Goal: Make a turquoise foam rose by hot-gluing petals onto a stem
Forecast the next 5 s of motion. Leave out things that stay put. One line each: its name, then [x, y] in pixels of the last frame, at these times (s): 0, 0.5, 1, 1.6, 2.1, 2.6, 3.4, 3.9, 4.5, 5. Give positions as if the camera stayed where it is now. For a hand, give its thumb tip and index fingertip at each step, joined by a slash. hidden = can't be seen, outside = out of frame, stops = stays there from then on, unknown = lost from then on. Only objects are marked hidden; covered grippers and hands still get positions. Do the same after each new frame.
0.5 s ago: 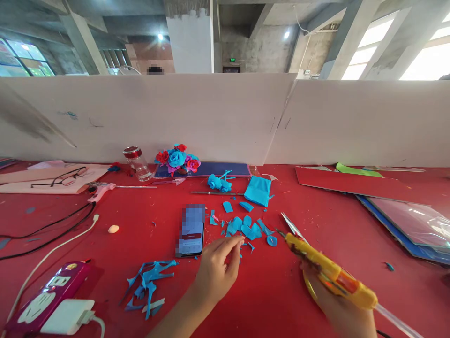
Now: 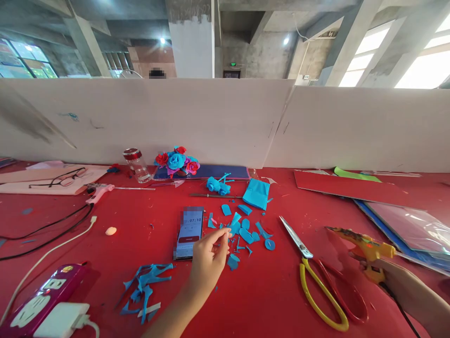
yellow hot glue gun: [366, 248] [356, 247] stops
thin wire stem: [231, 229] [222, 221] [223, 224] [238, 235] [239, 236] [240, 236] [242, 238] [242, 238] [242, 241] [243, 242]
turquoise foam petal: [233, 262] [233, 262] [245, 256] [271, 258] [265, 247] [257, 249] [253, 246] stops
left hand: [228, 235]/[232, 232] [217, 226]/[222, 223] [219, 231]/[225, 225] [230, 245]/[239, 236] [229, 246]/[240, 237] [229, 246]/[239, 237] [229, 250]/[241, 239] [230, 250]/[239, 239] [231, 251]/[241, 242] [231, 253]/[240, 243]
right hand: [365, 256]/[359, 258] [312, 259]/[307, 252] [256, 253]/[247, 256] [286, 259]/[271, 252] [266, 247]/[267, 238] [255, 242]/[252, 242] [254, 241]/[254, 248] [252, 240]/[255, 249] [253, 238]/[261, 252] [253, 238]/[263, 254]

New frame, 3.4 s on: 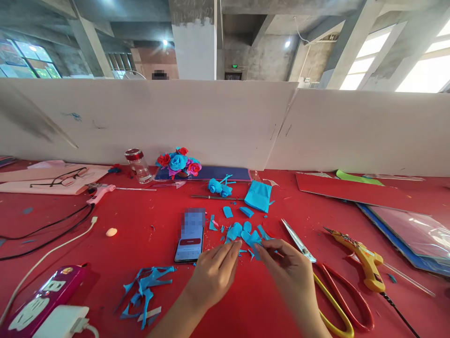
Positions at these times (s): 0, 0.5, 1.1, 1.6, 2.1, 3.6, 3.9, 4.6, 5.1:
left hand: [231, 254]/[243, 242] [233, 254]/[242, 243] [233, 255]/[244, 245] [234, 256]/[243, 247] [234, 254]/[243, 243] [237, 256]/[246, 246] [238, 258]/[246, 249] [238, 262]/[247, 253] [239, 263]/[248, 254]
right hand: [257, 245]/[257, 252] [255, 244]/[258, 253] [256, 242]/[264, 256] [256, 241]/[266, 259] [267, 244]/[269, 247] [269, 251]/[260, 246] [268, 250]/[258, 244] [270, 250]/[260, 252] [270, 251]/[260, 254]

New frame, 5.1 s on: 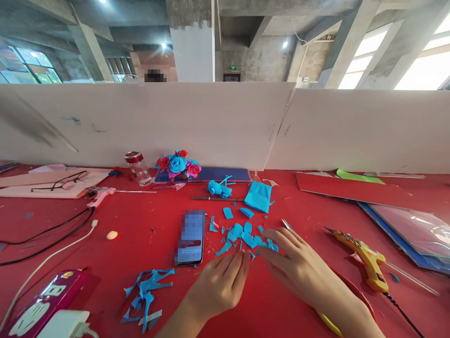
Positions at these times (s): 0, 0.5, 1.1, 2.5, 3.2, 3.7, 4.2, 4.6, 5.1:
left hand: [239, 265]/[248, 255] [238, 256]/[248, 249] [247, 248]/[252, 252] [253, 253]/[255, 259] stops
right hand: [271, 252]/[261, 255] [277, 246]/[266, 239] [265, 252]/[268, 258] [263, 249]/[264, 255] [263, 245]/[263, 251] stops

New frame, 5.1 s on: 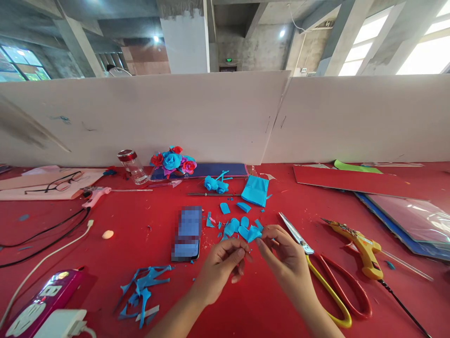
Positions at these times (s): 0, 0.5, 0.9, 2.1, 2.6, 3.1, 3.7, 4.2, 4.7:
yellow hot glue gun: [360, 244] [360, 244] [360, 244] [386, 234] [389, 238] [351, 253] [304, 272] stops
thin wire stem: [250, 246] [251, 246] [251, 246] [249, 243] [257, 259] [252, 250] [250, 251] stops
turquoise foam petal: [255, 235] [255, 235] [251, 233] [256, 236] [270, 257] [264, 249] [260, 249] stops
left hand: [248, 248]/[250, 252] [249, 249]/[250, 253] [246, 246]/[248, 249] [244, 245]/[247, 249] [251, 258]/[255, 262] [246, 253]/[251, 258] [241, 254]/[247, 259] [241, 254]/[246, 260] [238, 253]/[244, 256]
right hand: [258, 239]/[259, 244] [260, 238]/[260, 244] [260, 236]/[260, 239] [367, 247]/[365, 248] [366, 247]/[366, 247] unknown

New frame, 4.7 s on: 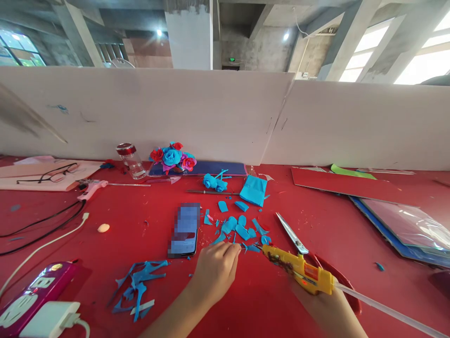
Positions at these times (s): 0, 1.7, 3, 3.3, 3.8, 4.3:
yellow hot glue gun: [300, 268] [302, 277] [293, 275] [288, 278] [292, 279] [295, 283]
turquoise foam petal: [254, 248] [259, 241] [254, 235] stops
left hand: [235, 250]/[241, 253] [245, 248]/[245, 254] [239, 244]/[242, 250] stops
right hand: [293, 274]/[302, 290] [286, 275]/[284, 278] [283, 272]/[281, 273] [281, 274]/[279, 280] [282, 272]/[277, 272] [282, 273]/[279, 273]

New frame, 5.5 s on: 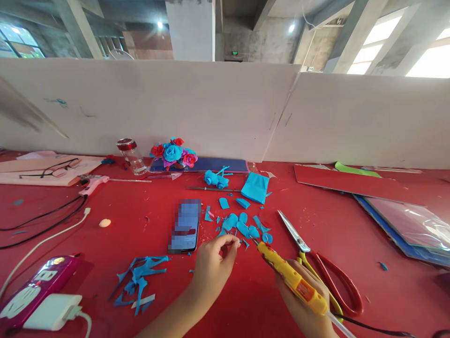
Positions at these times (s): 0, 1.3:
yellow hot glue gun: [292, 279] [318, 290]
turquoise foam petal: [253, 232] [246, 226]
right hand: [279, 271]/[277, 272] [294, 274]/[295, 269]

